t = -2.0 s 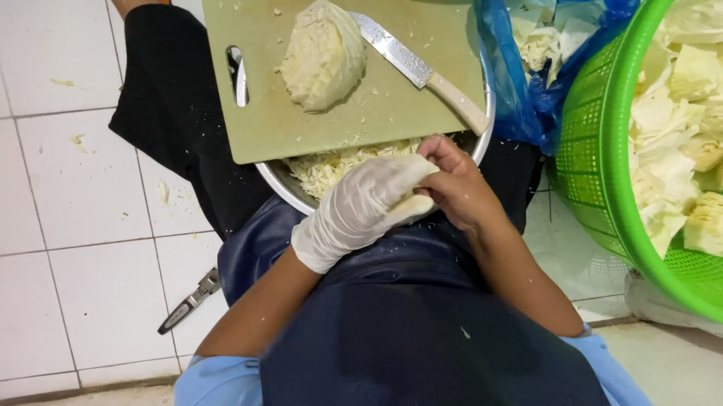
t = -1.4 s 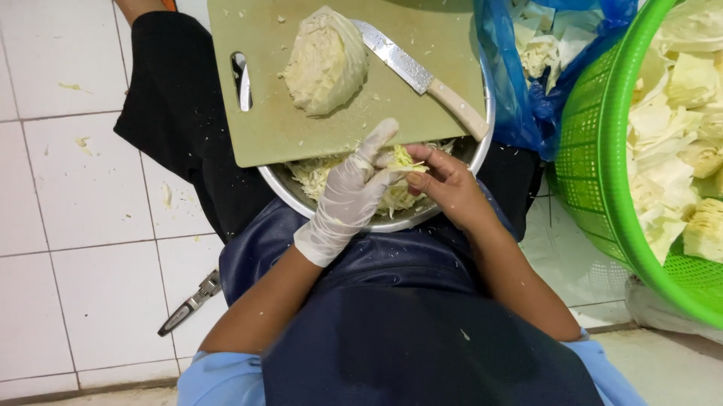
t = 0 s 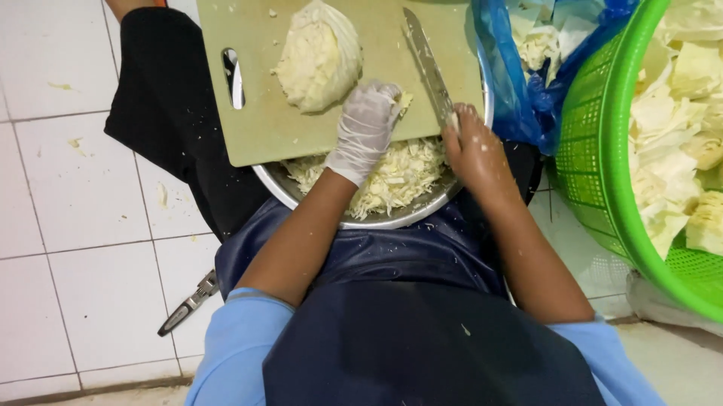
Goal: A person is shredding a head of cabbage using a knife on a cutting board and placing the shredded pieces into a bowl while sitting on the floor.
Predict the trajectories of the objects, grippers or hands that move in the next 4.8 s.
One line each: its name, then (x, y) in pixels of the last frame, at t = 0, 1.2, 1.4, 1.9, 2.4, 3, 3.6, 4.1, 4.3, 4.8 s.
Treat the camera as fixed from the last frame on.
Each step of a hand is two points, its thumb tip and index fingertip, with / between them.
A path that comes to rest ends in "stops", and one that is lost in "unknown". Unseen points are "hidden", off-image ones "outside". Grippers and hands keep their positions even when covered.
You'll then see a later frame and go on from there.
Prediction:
kitchen knife with pale handle: (438, 90) (411, 111) (415, 116) (408, 113) (411, 123) (411, 127) (409, 130) (438, 131) (444, 95) (455, 191)
left hand: (398, 107)/(397, 101) (396, 144)/(396, 113) (392, 146)/(395, 112) (394, 146)/(396, 111) (394, 150)/(395, 114) (387, 147)/(394, 123) (382, 146)/(386, 139) (387, 138)/(386, 108) (411, 159)/(413, 104) (370, 203)/(362, 198)
right hand: (446, 130)/(454, 107) (423, 148)/(432, 126) (423, 154)/(432, 129) (420, 151)/(427, 128) (418, 159)/(430, 138) (418, 163)/(430, 145) (415, 169)/(429, 150) (451, 178)/(460, 157) (461, 128)/(465, 104) (475, 201)/(466, 195)

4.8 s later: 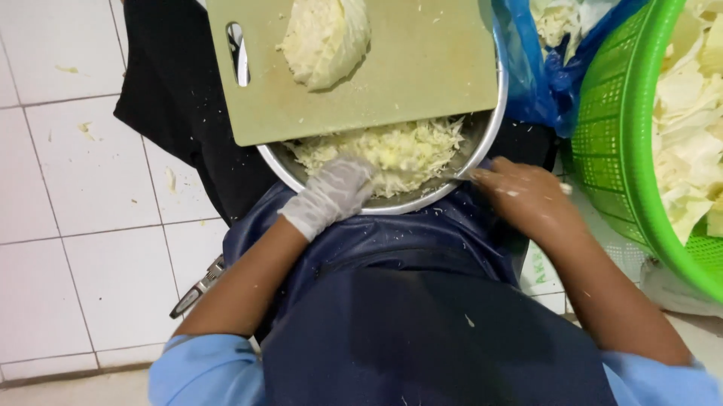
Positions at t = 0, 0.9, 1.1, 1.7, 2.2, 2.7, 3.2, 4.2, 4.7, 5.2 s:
kitchen knife with pale handle: (463, 176) (435, 159) (441, 175) (465, 142) (441, 128) (443, 99) (458, 92) (423, 19) (430, 85) (427, 109)
large cabbage chunk: (325, 39) (325, 39) (325, 39) (319, 61) (321, 71) (364, 72) (373, 71) (354, 72) (357, 75) (350, 86)
left hand: (376, 188)/(369, 184) (378, 217)/(372, 209) (380, 211)/(380, 178) (351, 21)/(290, 30) (273, 55)/(336, 29) (331, 46)/outside (383, 74)/(348, 0) (339, 34)/(324, 29) (389, 104)/(368, 56) (378, 112)/(364, 83)
right hand: (484, 187)/(475, 180) (455, 169)/(439, 160) (472, 195)/(465, 162) (501, 170)/(490, 152) (466, 159)/(463, 138) (466, 137)/(467, 113) (470, 139)/(476, 118) (425, 75)/(436, 42) (440, 126)/(442, 98) (438, 144)/(440, 118)

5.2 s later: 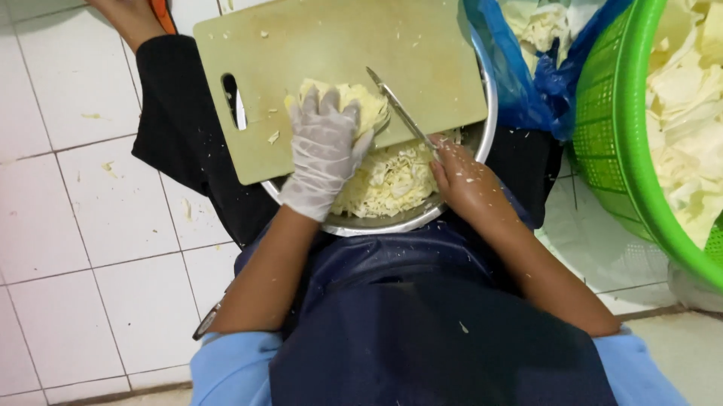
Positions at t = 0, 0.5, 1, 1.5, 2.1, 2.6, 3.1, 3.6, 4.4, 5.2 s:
kitchen knife with pale handle: (416, 130) (384, 107) (385, 100) (386, 132) (370, 112) (368, 111) (377, 111) (372, 109) (370, 109) (374, 118)
left hand: (369, 136)/(353, 109) (372, 125)/(352, 120) (369, 121)/(349, 114) (359, 139)/(340, 109) (363, 134)/(340, 113) (366, 135)/(340, 113) (360, 138)/(339, 114) (361, 141)/(338, 113) stops
right hand: (428, 162)/(430, 136) (410, 145)/(403, 125) (403, 140)/(410, 114) (426, 180)/(416, 149) (403, 161)/(393, 134) (399, 156)/(390, 130) (402, 159)/(406, 129) (396, 156)/(397, 125) (399, 147)/(394, 122) (410, 160)/(404, 133)

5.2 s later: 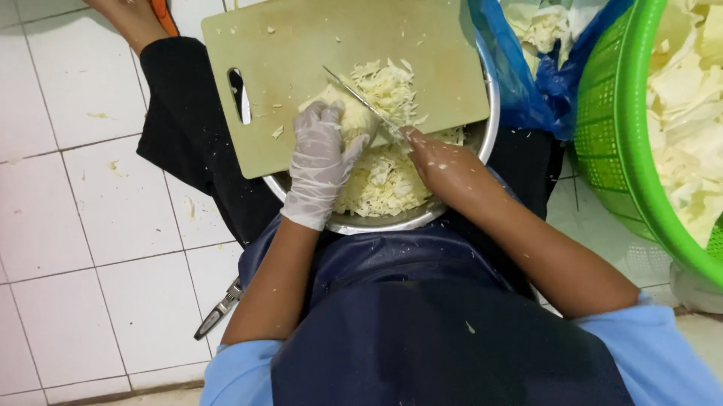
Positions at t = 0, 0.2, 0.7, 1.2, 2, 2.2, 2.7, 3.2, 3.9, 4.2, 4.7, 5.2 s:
kitchen knife with pale handle: (380, 116) (379, 102) (378, 96) (362, 98) (364, 112) (351, 98) (363, 113) (362, 119) (361, 117) (365, 106) (356, 110) (356, 101)
left hand: (365, 143)/(341, 113) (364, 145)/(340, 112) (364, 143)/(341, 111) (365, 144)/(342, 111) (360, 145)/(338, 107) (358, 148)/(339, 107) (357, 139)/(336, 117) (355, 138)/(336, 122) (355, 134)/(333, 120) (348, 140)/(332, 119) (349, 139)/(334, 123) (345, 141)/(330, 126)
right hand: (415, 157)/(409, 131) (407, 135)/(407, 110) (399, 137)/(397, 110) (387, 140)/(385, 118) (402, 157)/(400, 132) (375, 126)/(374, 108) (387, 153)/(387, 132) (390, 169)/(395, 146) (387, 162)/(394, 145) (381, 139)/(388, 113) (400, 159)/(404, 139) (379, 134)/(383, 107)

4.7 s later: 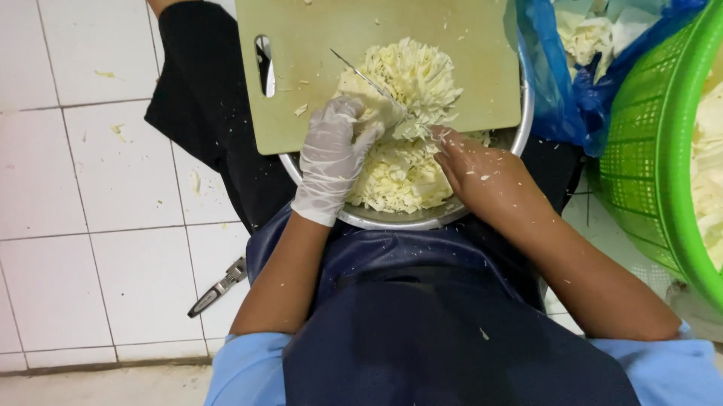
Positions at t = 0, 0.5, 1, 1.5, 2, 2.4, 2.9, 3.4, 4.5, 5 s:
kitchen knife with pale handle: (395, 103) (390, 92) (390, 99) (381, 104) (394, 115) (401, 120) (370, 89) (385, 109) (376, 101) (385, 114)
left hand: (380, 131)/(365, 113) (376, 134)/(361, 116) (365, 128)/(360, 115) (365, 123)/(359, 116) (366, 125)/(360, 118) (366, 125)/(360, 122) (367, 134)/(359, 120) (366, 124)/(357, 119) stops
right hand: (436, 159)/(440, 139) (410, 130)/(416, 102) (416, 146)/(423, 117) (420, 142)/(410, 111) (410, 160)/(414, 135) (430, 166)/(433, 138) (401, 128)/(397, 104) (408, 150)/(411, 130) (406, 144)/(406, 126) (404, 153)/(409, 134)

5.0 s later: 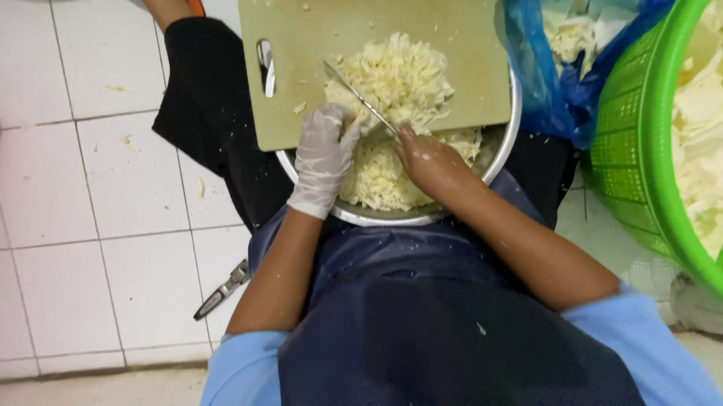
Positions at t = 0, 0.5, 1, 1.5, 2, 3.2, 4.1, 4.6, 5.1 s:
kitchen knife with pale handle: (376, 113) (400, 114) (425, 51) (482, 140) (432, 119) (406, 109) (400, 103) (395, 105) (391, 108)
large cabbage chunk: (347, 105) (346, 104) (337, 70) (331, 65) (375, 79) (366, 88) (364, 93) (359, 92) (358, 95)
pile of shredded cabbage: (401, 79) (401, 79) (409, 84) (401, 176) stops
left hand: (360, 120)/(351, 119) (363, 132)/(344, 87) (364, 86)/(326, 53) (358, 87)/(306, 36) (380, 113)/(378, 95) (380, 117)/(374, 110) (379, 123)/(370, 118) (379, 120)/(372, 114) (375, 120)/(371, 106)
right hand: (396, 149)/(400, 132) (430, 149)/(431, 131) (458, 77)/(453, 57) (487, 153)/(487, 141) (446, 167)/(449, 138) (421, 148)/(430, 133) (411, 145)/(421, 128) (409, 150)/(419, 133) (405, 153)/(415, 127)

